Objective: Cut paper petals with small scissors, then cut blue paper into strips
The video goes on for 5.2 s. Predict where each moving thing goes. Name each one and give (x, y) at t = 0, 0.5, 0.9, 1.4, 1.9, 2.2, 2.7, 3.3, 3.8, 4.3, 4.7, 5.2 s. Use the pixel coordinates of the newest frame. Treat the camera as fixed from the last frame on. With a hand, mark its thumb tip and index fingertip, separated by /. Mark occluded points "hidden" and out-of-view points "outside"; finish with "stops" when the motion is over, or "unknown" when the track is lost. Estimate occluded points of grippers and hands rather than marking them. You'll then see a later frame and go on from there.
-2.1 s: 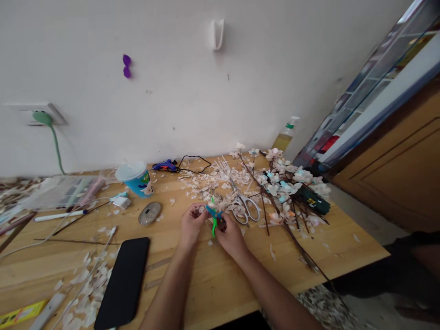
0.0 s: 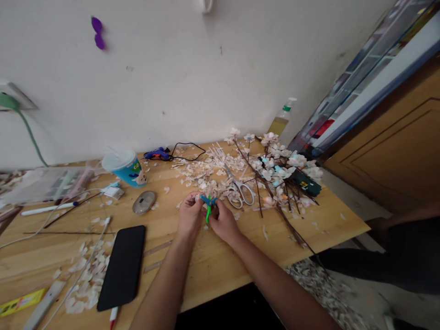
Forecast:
small green and blue scissors: (209, 204) (209, 203) (208, 205) (207, 205) (207, 205) (206, 205) (224, 223) (252, 252) (222, 217) (221, 213) (221, 212) outside
small pale pink paper piece: (200, 197) (200, 197) (198, 197) (197, 197) (195, 199) (194, 198) (200, 200) (210, 205) (207, 206) (208, 204) (211, 203) (209, 198)
left hand: (204, 197)/(203, 196) (204, 198)/(202, 197) (202, 197)/(201, 197) (202, 197)/(202, 197) (201, 198)/(201, 200) (200, 199)/(200, 200) (206, 202)/(201, 199) (212, 205)/(210, 203) (211, 204)/(209, 201) (215, 203)/(214, 204) (216, 203)/(215, 204) (210, 198)/(211, 201)

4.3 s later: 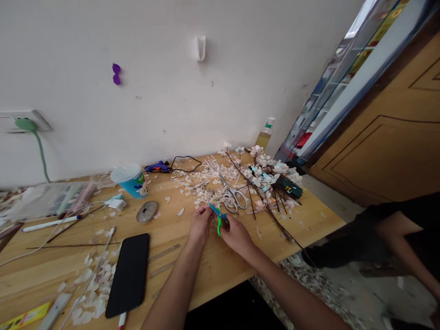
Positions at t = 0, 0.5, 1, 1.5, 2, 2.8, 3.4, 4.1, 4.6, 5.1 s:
small green and blue scissors: (219, 216) (219, 216) (380, 303) (264, 236) (217, 208) (221, 205) (213, 207) stops
small pale pink paper piece: (208, 208) (210, 207) (208, 203) (210, 205) (211, 208) (215, 208) (203, 202) stops
left hand: (214, 206)/(213, 208) (215, 207)/(214, 208) (209, 202)/(210, 206) (212, 204)/(213, 207) (215, 210)/(214, 212) (217, 209)/(216, 210) (204, 202)/(200, 201) (207, 204)/(207, 203) stops
right hand: (222, 227)/(222, 225) (221, 227)/(221, 226) (267, 237)/(263, 231) unknown

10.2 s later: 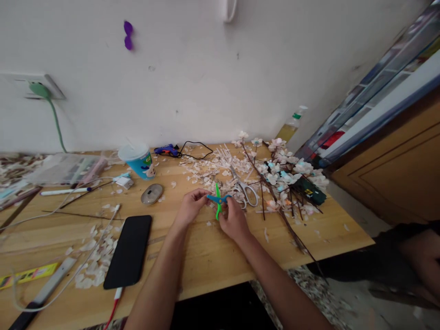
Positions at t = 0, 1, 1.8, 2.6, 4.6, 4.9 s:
small green and blue scissors: (219, 200) (222, 200) (233, 188) (251, 179) (266, 227) (284, 318)
left hand: (211, 197)/(211, 194) (200, 207)/(200, 210) (202, 217)/(204, 203) (234, 192)/(236, 193) unknown
right hand: (221, 212)/(222, 205) (226, 208)/(224, 208) (246, 195)/(243, 191) (252, 190)/(250, 188) (265, 230)/(261, 232) (295, 319)/(291, 325)

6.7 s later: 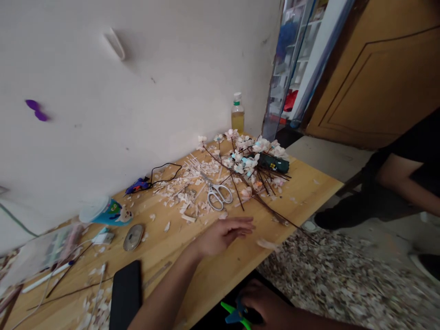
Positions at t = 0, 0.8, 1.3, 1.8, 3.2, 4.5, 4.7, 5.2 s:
small green and blue scissors: (236, 315) (234, 313) (222, 270) (197, 209) (196, 213) (200, 205) (200, 209) (198, 211)
short pale pink paper strip: hidden (209, 192) (190, 210) (188, 214) (187, 218) (191, 216) (190, 219) (189, 219)
left hand: (237, 221)/(246, 217) (212, 194)/(214, 192) (196, 214)/(193, 209) (188, 218)/(187, 213) (186, 219)/(191, 218) (190, 221)/(194, 222) (187, 220)/(190, 220) (189, 221)/(189, 217)
right hand: outside/(246, 318) outside/(242, 316) (219, 275)/(213, 267) (193, 216)/(195, 213) (192, 220)/(194, 214) (194, 213)/(196, 209) (193, 215)/(194, 211) (192, 216)/(193, 212)

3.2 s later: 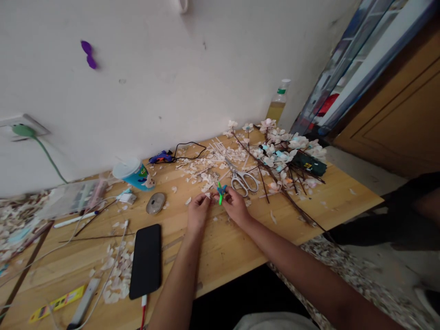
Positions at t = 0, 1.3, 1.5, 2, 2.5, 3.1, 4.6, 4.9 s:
small green and blue scissors: (221, 192) (227, 186) (225, 190) (224, 190) (224, 189) (219, 189) (214, 197) (213, 194)
short pale pink paper strip: (211, 195) (217, 194) (215, 197) (213, 196) (214, 195) (205, 189) (203, 192) (201, 191)
left hand: (211, 195)/(214, 196) (217, 198)/(218, 200) (213, 196)/(214, 197) (214, 198)/(212, 195) (213, 196)/(211, 195) (204, 193)/(203, 193) stops

